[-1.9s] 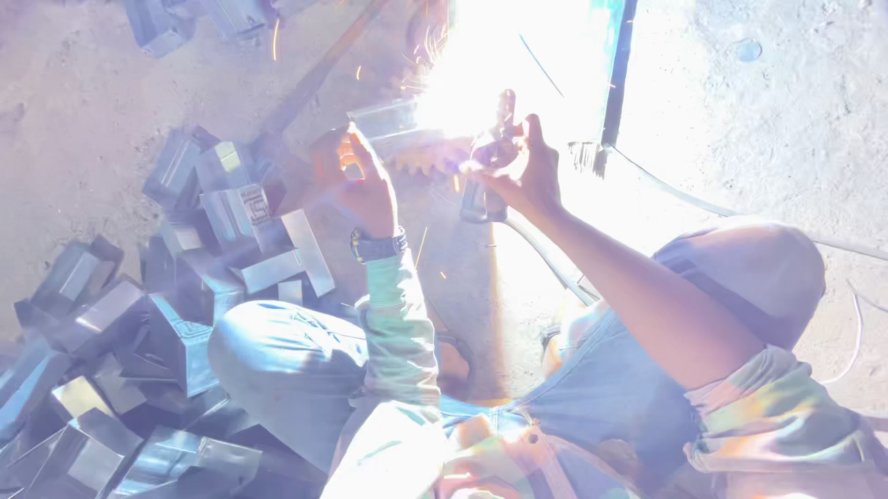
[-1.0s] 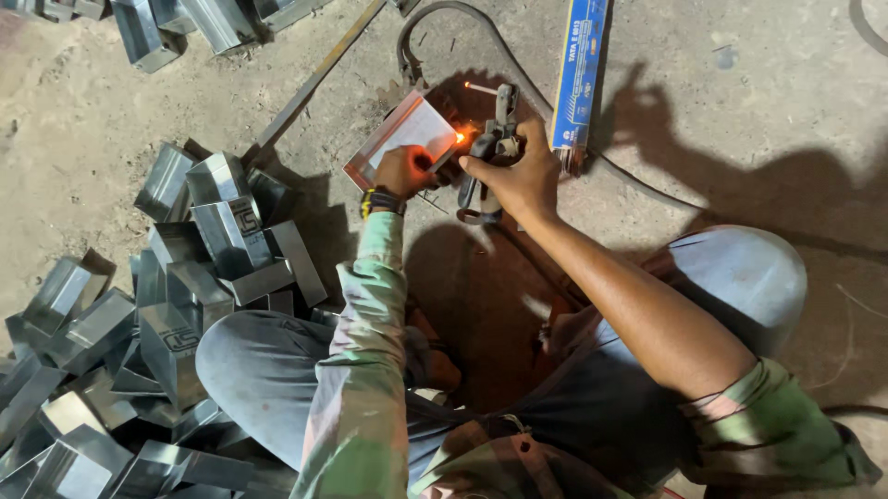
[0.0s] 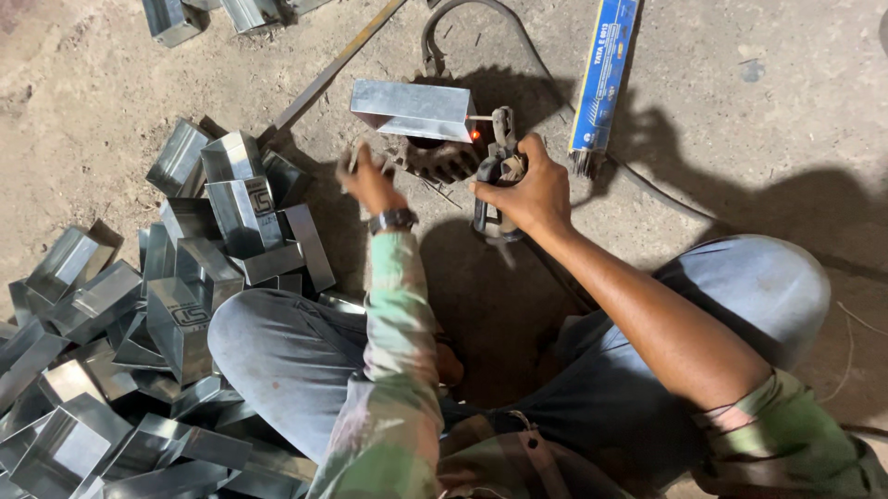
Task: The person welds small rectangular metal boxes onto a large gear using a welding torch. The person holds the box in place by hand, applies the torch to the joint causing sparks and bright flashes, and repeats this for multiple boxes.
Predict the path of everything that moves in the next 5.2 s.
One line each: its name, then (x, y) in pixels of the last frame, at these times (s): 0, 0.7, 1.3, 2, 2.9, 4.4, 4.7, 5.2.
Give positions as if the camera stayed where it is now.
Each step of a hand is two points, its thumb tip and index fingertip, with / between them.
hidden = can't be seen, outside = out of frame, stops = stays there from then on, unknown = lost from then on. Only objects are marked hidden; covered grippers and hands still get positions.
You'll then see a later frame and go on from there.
left hand: (362, 146)/(346, 151) (335, 169)/(317, 170) (362, 159)/(345, 159) (348, 167)/(338, 168) (338, 167)/(329, 168) (354, 167)/(328, 128) stops

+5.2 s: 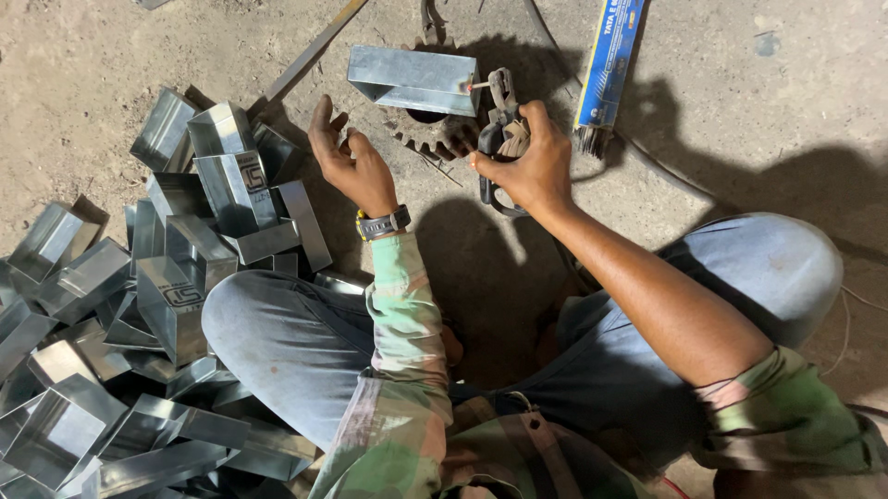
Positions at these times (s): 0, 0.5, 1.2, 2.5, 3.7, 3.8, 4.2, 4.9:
welding electrode holder: (501, 130) (500, 130) (504, 130) (536, 115) (513, 133) (515, 132) (510, 131) (632, 67)
rectangular metal box: (412, 79) (412, 79) (412, 79) (411, 82) (423, 102) (423, 102) (423, 102) (428, 92)
left hand: (352, 137)/(324, 98) (353, 139)/(322, 100) (355, 140)/(325, 99) (379, 66)/(370, 62) (305, 128)/(302, 118) (306, 125)/(302, 116) (310, 127)/(303, 116) (422, 106)/(401, 62)
right hand: (475, 155)/(515, 122) (476, 155)/(514, 122) (478, 154)/(520, 122) (502, 128)/(560, 109) (478, 154)/(529, 122) (478, 151)/(527, 123) (474, 154)/(524, 121) (671, 9)/(639, 58)

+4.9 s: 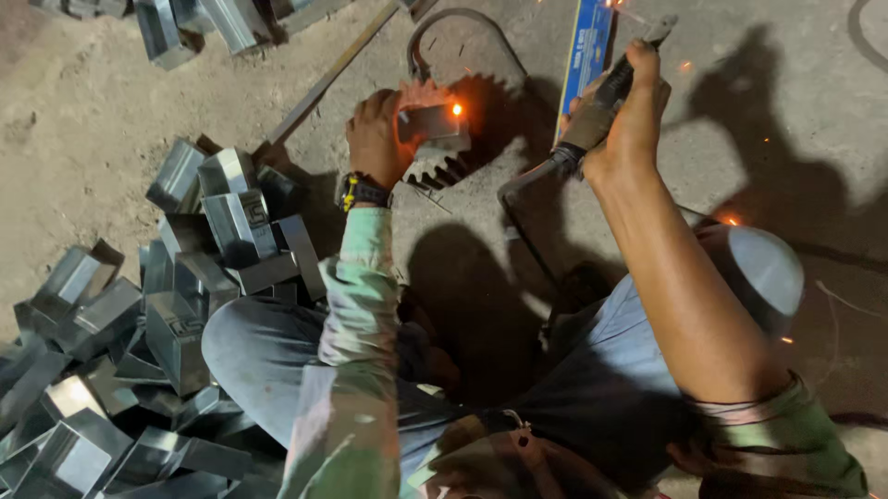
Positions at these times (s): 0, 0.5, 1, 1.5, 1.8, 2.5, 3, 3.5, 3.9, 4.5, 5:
welding electrode holder: (608, 97) (619, 75) (619, 86) (593, 96) (577, 111) (562, 110) (556, 111) (509, 134) (503, 140) (500, 132) (504, 132)
rectangular metal box: (265, 273) (265, 273) (265, 273) (265, 273) (265, 282) (324, 253) (291, 189) (411, 102) (421, 84) stops
rectangular metal box: (301, 256) (301, 256) (301, 256) (301, 256) (301, 256) (377, 196) (365, 191) stops
rectangular metal box with logo: (240, 229) (240, 229) (240, 229) (240, 229) (240, 229) (320, 200) (323, 169) stops
left hand: (418, 136)/(398, 96) (403, 77)/(416, 59) (327, 118)/(304, 99) (311, 245)/(293, 251) (320, 240)/(308, 244) (385, 206)/(380, 207) (297, 188)/(298, 197) (454, 101)/(441, 101) (402, 136)/(392, 134) (358, 164)/(350, 164) (351, 159)/(346, 162)
right hand: (639, 46)/(614, 89) (648, 30)/(654, 52) (639, 46)/(655, 63) (599, 69)/(626, 62) (580, 85)/(609, 79) (552, 89)/(584, 80) (542, 96)/(575, 85) (481, 150)/(515, 124) (476, 157)/(513, 134) (474, 154)/(510, 124) (478, 149)/(508, 123)

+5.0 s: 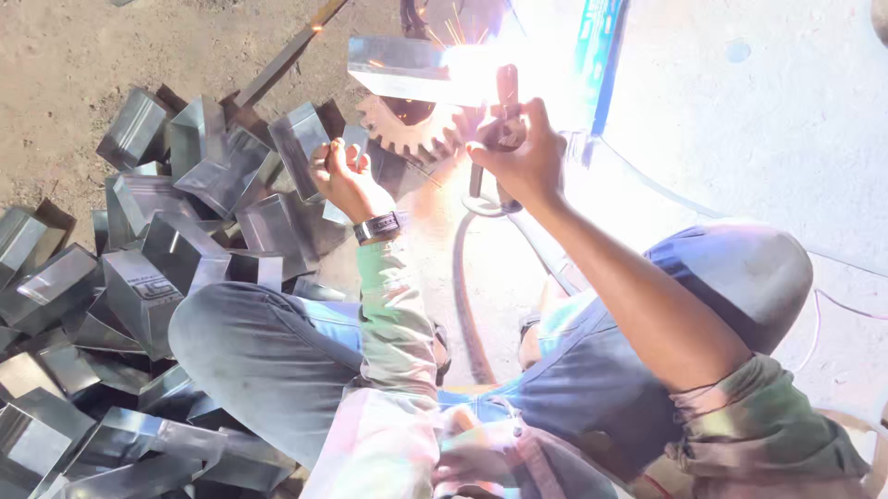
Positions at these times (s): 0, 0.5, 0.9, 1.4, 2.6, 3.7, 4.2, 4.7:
rectangular metal box: (413, 71) (413, 71) (413, 71) (413, 71) (413, 71) (415, 102) stops
left hand: (332, 144)/(327, 147) (335, 145)/(325, 146) (333, 145)/(324, 146) (337, 144)/(326, 145) (340, 144)/(331, 147) (432, 76)/(427, 68) (391, 81)/(385, 71) (328, 102)/(328, 103)
right hand: (473, 145)/(507, 119) (476, 144)/(511, 116) (476, 145)/(515, 116) (473, 147)/(513, 122) (474, 146)/(511, 121) (480, 142)/(523, 128) stops

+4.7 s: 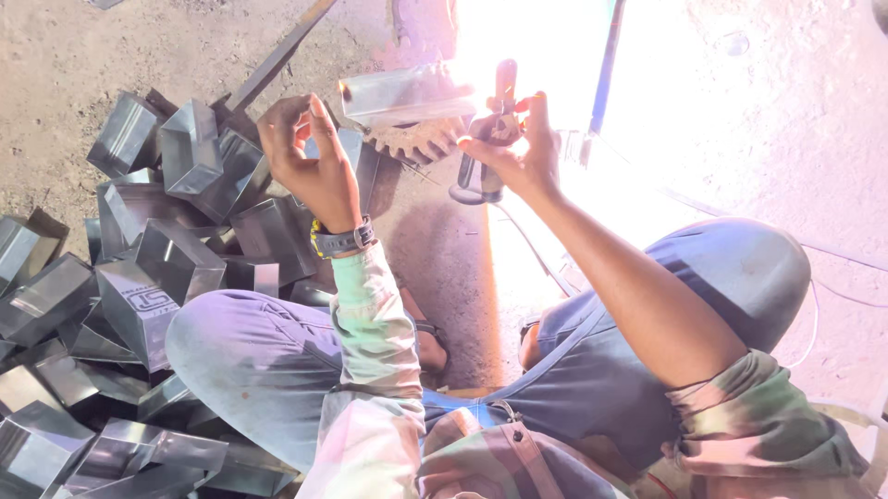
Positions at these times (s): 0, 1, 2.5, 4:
left hand: (313, 101)/(314, 102) (325, 108)/(324, 107) (380, 87)/(381, 85) (289, 147)/(277, 147)

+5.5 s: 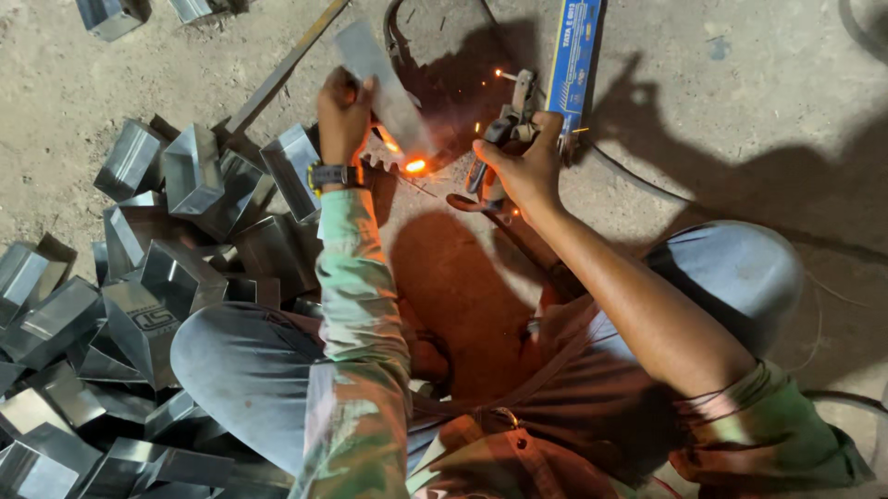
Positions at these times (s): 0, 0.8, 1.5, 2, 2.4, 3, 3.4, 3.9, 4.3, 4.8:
welding electrode holder: (508, 130) (480, 141) (485, 143) (490, 132) (598, 101) (593, 97) (570, 103) (537, 113) (499, 126) (478, 145)
rectangular metal box: (384, 94) (405, 115) (402, 115) (402, 115) (408, 123) hidden hidden hidden hidden hidden
rectangular metal box: (329, 202) (329, 202) (329, 202) (329, 202) (338, 211) (344, 217) (347, 220) (343, 193) (324, 135) (386, 105)
left hand: (368, 74)/(357, 82) (362, 89)/(356, 85) (314, 109)/(311, 107) (319, 102)/(310, 96) (396, 138)/(402, 103) outside (359, 181)/(339, 169) (365, 204)/(338, 200) (318, 133)/(299, 126) (362, 110)/(352, 115)
right hand: (478, 144)/(526, 117) (455, 166)/(502, 126) (462, 164)/(507, 130) (461, 144)/(503, 107) (639, 49)/(610, 81) (633, 46)/(631, 68) (597, 54)/(580, 76) (537, 84)/(553, 77) (483, 136)/(517, 103) (458, 165)/(490, 127)

